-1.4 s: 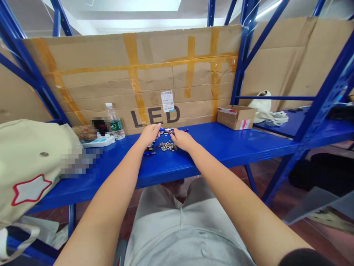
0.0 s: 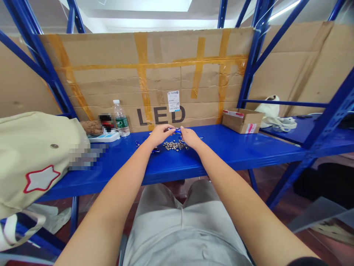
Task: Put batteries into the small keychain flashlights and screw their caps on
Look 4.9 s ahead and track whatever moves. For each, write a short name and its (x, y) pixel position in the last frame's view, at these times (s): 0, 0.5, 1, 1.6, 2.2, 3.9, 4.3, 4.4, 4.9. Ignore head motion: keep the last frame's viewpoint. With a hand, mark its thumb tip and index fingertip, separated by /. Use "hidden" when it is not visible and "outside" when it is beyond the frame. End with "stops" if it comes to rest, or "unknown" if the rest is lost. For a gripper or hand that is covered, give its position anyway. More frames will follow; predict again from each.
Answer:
blue keychain flashlight: (175, 131) (178, 131) (175, 131) (172, 132) (176, 131) (191, 140) hidden hidden hidden
left hand: (175, 130)/(175, 130) (176, 132)/(179, 130) (174, 129)/(172, 139) (175, 132)/(169, 137) (176, 131)/(172, 134) unknown
right hand: (181, 126)/(181, 137) (183, 127)/(183, 133) (179, 128)/(179, 135) (176, 129)/(176, 135) (178, 126)/(177, 133) (196, 138)/(197, 138) (194, 139)/(195, 140) (194, 137)/(194, 139) (189, 137)/(189, 139)

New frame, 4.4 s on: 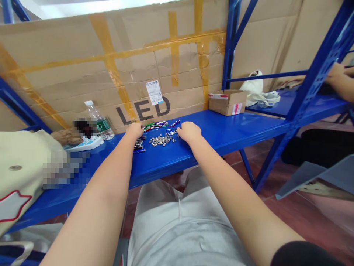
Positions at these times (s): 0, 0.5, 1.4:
left hand: (144, 131)/(145, 131) (145, 130)/(147, 131) (147, 120)/(148, 120)
right hand: (180, 128)/(181, 130) (175, 129)/(175, 132) (161, 127)/(157, 126)

